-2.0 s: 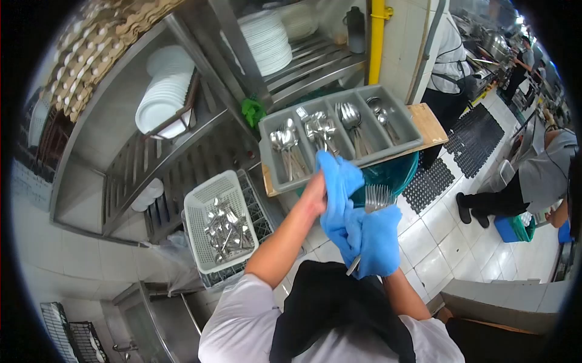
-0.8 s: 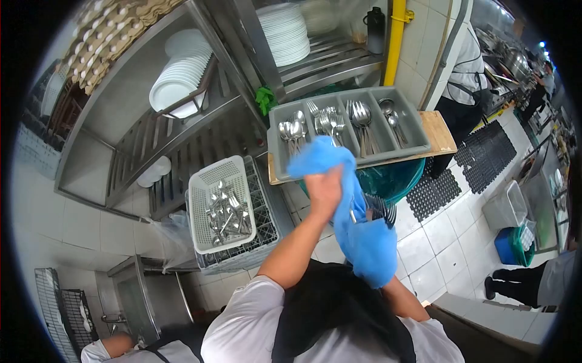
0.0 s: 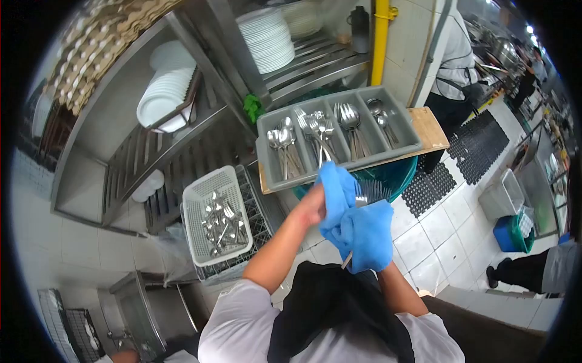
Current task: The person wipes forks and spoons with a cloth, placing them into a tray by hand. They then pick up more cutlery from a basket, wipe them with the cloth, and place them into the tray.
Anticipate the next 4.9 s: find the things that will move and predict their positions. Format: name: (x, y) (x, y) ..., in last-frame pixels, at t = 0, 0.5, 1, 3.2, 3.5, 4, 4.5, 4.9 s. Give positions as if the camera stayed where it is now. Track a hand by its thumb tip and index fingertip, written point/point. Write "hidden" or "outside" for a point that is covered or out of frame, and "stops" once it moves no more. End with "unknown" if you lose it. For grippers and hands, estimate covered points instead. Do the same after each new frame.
blue cloth: (353, 221) (345, 216) (353, 226) (324, 221) (342, 228) (355, 221) (332, 222) (351, 230)
bunch of metal forks: (370, 195) (362, 220) (366, 213) (378, 222) (360, 212) (367, 188) (370, 220) (370, 208)
left hand: (340, 171)/(350, 177) (334, 167)/(336, 167) (334, 190)/(344, 189) (295, 155)/(298, 156) (329, 179)/(342, 178) (346, 184)/(355, 183) (300, 153)/(308, 160) (339, 189)/(349, 181)
right hand: (348, 220)/(354, 219) (343, 226)/(346, 217) (350, 227)/(357, 218) (346, 241)/(354, 226) (346, 225)/(345, 222) (345, 219)/(351, 215) (356, 217)/(362, 213) (346, 237)/(348, 233)

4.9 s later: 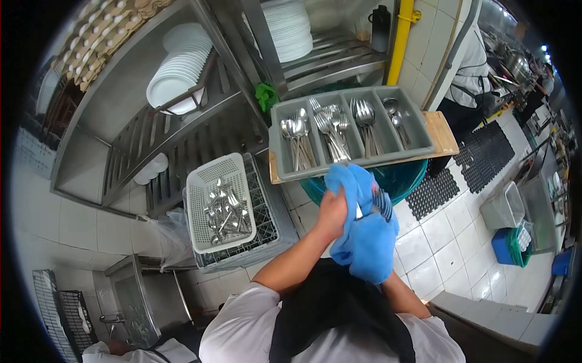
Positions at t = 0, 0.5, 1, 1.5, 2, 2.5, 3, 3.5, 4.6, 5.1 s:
blue cloth: (362, 227) (371, 230) (366, 230) (363, 213) (345, 218) (361, 232) (364, 230) (340, 212) (353, 225) (360, 234)
bunch of metal forks: (382, 206) (383, 197) (379, 207) (390, 200) (384, 216) (382, 215) (383, 211) (379, 206) (346, 216) (347, 189)
left hand: (354, 184)/(364, 177) (369, 200)/(376, 200) (357, 191)/(364, 194) (348, 182)/(355, 174) (315, 152)/(324, 148) (352, 186)/(360, 186) (358, 189)/(364, 191) (319, 171)/(329, 166) (350, 188)/(355, 181) (354, 198)/(368, 196)
right hand: (356, 233)/(359, 230) (362, 226)/(367, 222) (363, 236)/(366, 234) (369, 227)/(374, 225) (359, 226)/(360, 223) (361, 244)/(363, 241) (348, 234)/(352, 231) (350, 234)/(357, 233) (344, 244)/(343, 242) (347, 242)/(350, 241)

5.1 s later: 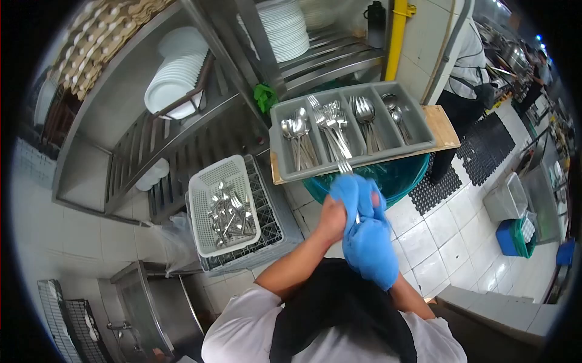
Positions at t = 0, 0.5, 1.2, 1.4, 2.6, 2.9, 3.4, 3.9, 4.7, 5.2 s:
blue cloth: (366, 231) (396, 226) (428, 252) (447, 248) (434, 229) (434, 232) (444, 235) (440, 236) (432, 236) (437, 241)
left hand: (358, 195)/(371, 192) (351, 177)/(362, 181) (350, 125)/(342, 122) (345, 114)/(339, 113) (342, 118)/(335, 115) (339, 116)/(331, 117) (322, 83)/(316, 88) (336, 112)/(331, 113) (323, 100)/(318, 98) (316, 91)/(307, 85)
right hand: (353, 240)/(355, 239) (390, 228)/(393, 217) (415, 242)/(415, 230) (418, 241)/(419, 229) (423, 233)/(424, 221) (425, 233)/(426, 221) (429, 232)/(430, 220) (426, 232)/(427, 218) (421, 235)/(421, 225) (424, 230)/(423, 224)

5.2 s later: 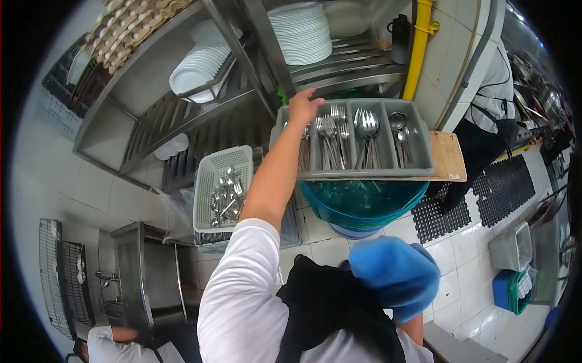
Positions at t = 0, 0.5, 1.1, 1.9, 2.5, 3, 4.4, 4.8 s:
blue cloth: (397, 274) (372, 256) (255, 174) (220, 162) (217, 162) (226, 161) (223, 155) (236, 159)
bunch of spoons and forks: hidden hidden hidden hidden (224, 198) (224, 193) (199, 182) (222, 188)
left hand: (319, 99)/(313, 91) (293, 148)/(291, 141) (206, 222)/(207, 221) (212, 203)/(211, 204) (227, 198)/(226, 204) (228, 194)/(229, 200) (202, 179)/(205, 180) (228, 188)/(224, 193)
right hand: (384, 259)/(387, 253) (375, 240)/(376, 240) (257, 145)/(259, 153) (222, 126)/(223, 139) (220, 123)/(219, 142) (231, 125)/(230, 142) (222, 140)/(229, 147) (244, 130)/(240, 140)

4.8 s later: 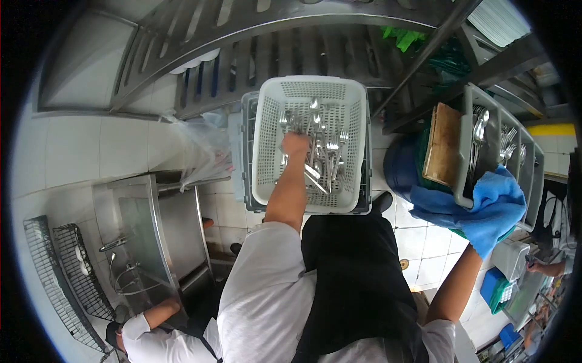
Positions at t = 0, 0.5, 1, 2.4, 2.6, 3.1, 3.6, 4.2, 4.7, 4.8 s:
bunch of spoons and forks: (294, 130) (324, 105) (273, 104) (310, 103) (317, 118) (320, 134) (324, 135) (338, 127) (327, 125) (331, 139)
left hand: (304, 131)/(294, 136) (322, 110)/(321, 107) (289, 109)/(285, 114) (320, 110)/(313, 102) (323, 127)/(312, 126) (330, 145)/(319, 141) (331, 146)/(322, 144) (344, 137)/(331, 134) (324, 137)/(325, 132) (326, 139)/(330, 136)
right hand: (520, 194)/(506, 200) (520, 182)/(500, 175) (517, 196)/(502, 192) (515, 198)/(509, 197) (516, 197)/(509, 197) (517, 200)/(509, 199) (519, 201)/(510, 199) (521, 197)/(510, 193) (522, 194)/(515, 188) (519, 193)/(514, 186)

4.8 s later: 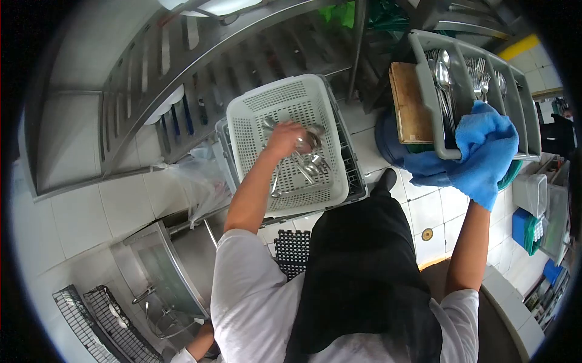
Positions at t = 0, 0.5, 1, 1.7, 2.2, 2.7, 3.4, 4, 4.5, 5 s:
blue cloth: (473, 154) (474, 156) (491, 214) (434, 291) (389, 304) (350, 349) (350, 333) (360, 332) (341, 342) (365, 345)
bunch of spoons and forks: (303, 138) (309, 153) (243, 179) (386, 298) (348, 312) (348, 347) (382, 344) (366, 337) (371, 323) (370, 339)
left hand: (298, 139)/(302, 135) (304, 148)/(310, 140) (264, 161)/(261, 161) (397, 276)/(389, 261) (368, 309)/(362, 299) (310, 328)/(302, 327) (310, 318)/(308, 310) (331, 318)/(326, 314) (316, 343)/(313, 339) (345, 339)/(344, 331)
right hand: (503, 122)/(494, 117) (491, 118)/(488, 112) (485, 194)/(495, 183) (413, 303)/(419, 301) (366, 316)/(368, 312) (348, 349)/(342, 346) (375, 343)/(370, 345) (364, 346)/(369, 338) (367, 339)/(376, 322) (367, 350)/(385, 330)

